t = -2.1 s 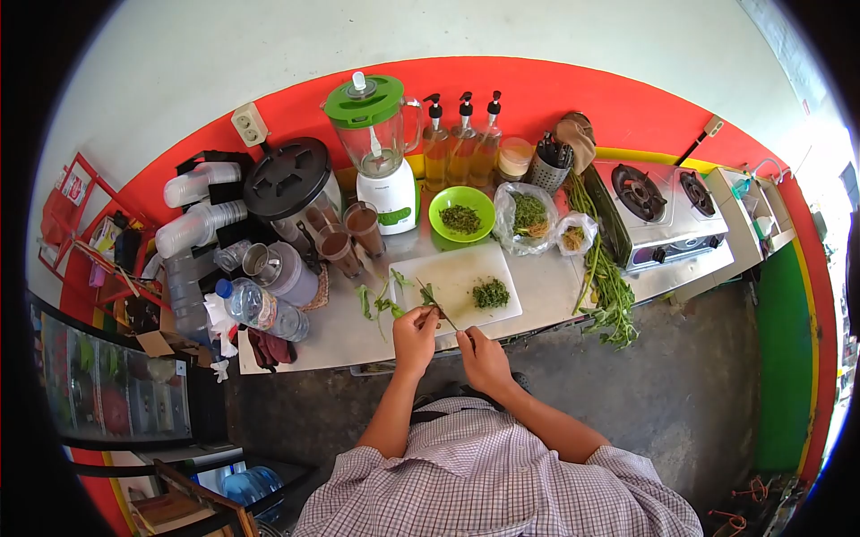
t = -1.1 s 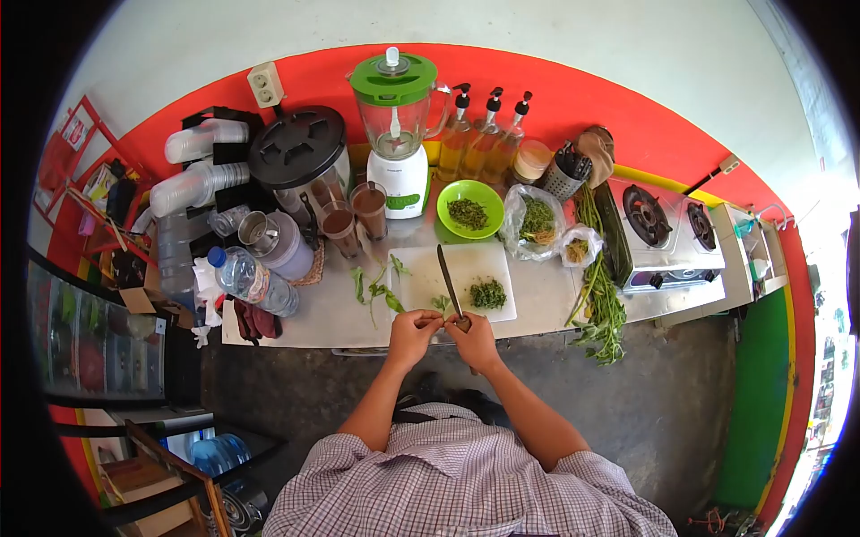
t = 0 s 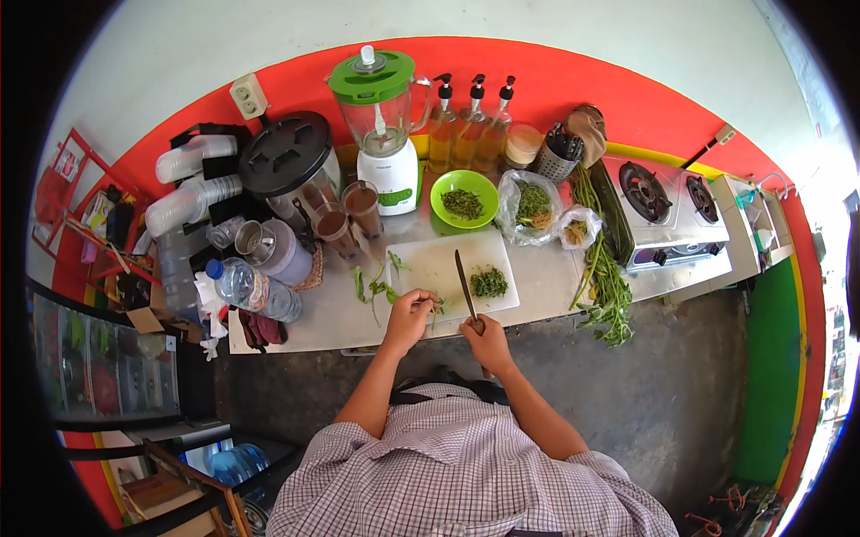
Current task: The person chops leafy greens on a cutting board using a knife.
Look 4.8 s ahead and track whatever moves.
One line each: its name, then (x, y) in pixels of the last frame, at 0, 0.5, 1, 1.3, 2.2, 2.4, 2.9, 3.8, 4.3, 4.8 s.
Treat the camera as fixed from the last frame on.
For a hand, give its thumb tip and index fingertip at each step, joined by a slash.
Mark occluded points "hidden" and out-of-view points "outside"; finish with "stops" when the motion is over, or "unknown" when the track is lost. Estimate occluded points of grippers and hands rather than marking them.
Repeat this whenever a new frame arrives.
kitchen knife: (468, 293) (510, 289) (481, 298) (467, 309) (458, 316) (456, 315) (447, 313) (437, 306) (433, 293) (428, 279)
small bunch of green leaves: (435, 305) (443, 256) (437, 277) (436, 279) (433, 282) (435, 282) (428, 279) (424, 279) (420, 270) (417, 260)
left hand: (430, 303)/(438, 303) (433, 248)/(437, 246) (432, 300)/(432, 297) (433, 298)/(428, 297) (425, 297)/(421, 294) (428, 296)/(426, 284) (427, 296)/(421, 277) (425, 297)/(416, 275) (424, 297)/(413, 274) (420, 295)/(415, 281)
right hand: (463, 327)/(468, 328) (499, 320)/(503, 322) (486, 330)/(493, 319) (475, 340)/(483, 336) (467, 347)/(477, 349) (468, 347)/(477, 348) (459, 346)/(471, 346) (443, 342)/(460, 338) (440, 325)/(454, 319) (439, 310)/(452, 306)

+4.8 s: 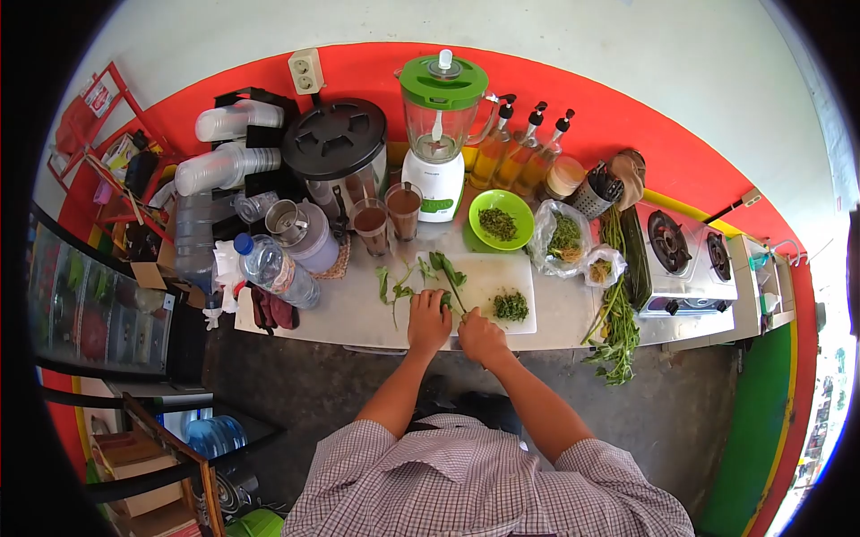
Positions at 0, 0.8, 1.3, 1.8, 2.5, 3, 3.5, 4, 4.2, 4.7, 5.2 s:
kitchen knife: (456, 293) (456, 324) (484, 322) (488, 325) (487, 336) (491, 334) (489, 331) (486, 327) (485, 319) stops
small bunch of green leaves: (447, 271) (455, 287) (455, 287) (440, 300) (463, 316) stops
left hand: (445, 307)/(442, 292) (414, 300)/(419, 298) (426, 310)/(428, 304) (451, 307)/(449, 287) (463, 322)/(465, 309) (453, 329)/(454, 317) (477, 330)/(479, 321) (477, 344)/(479, 320) (476, 346)/(479, 316) (467, 350)/(476, 325) (470, 345)/(476, 326)
right hand: (462, 325)/(474, 322) (468, 358)/(482, 349) (485, 359)/(499, 354) (487, 366)/(498, 360) (488, 375)/(498, 369) (489, 372)/(501, 367) (488, 370)/(503, 364) (490, 371)/(502, 361) (496, 363)/(504, 348) (497, 364)/(506, 344) (493, 373)/(504, 347)

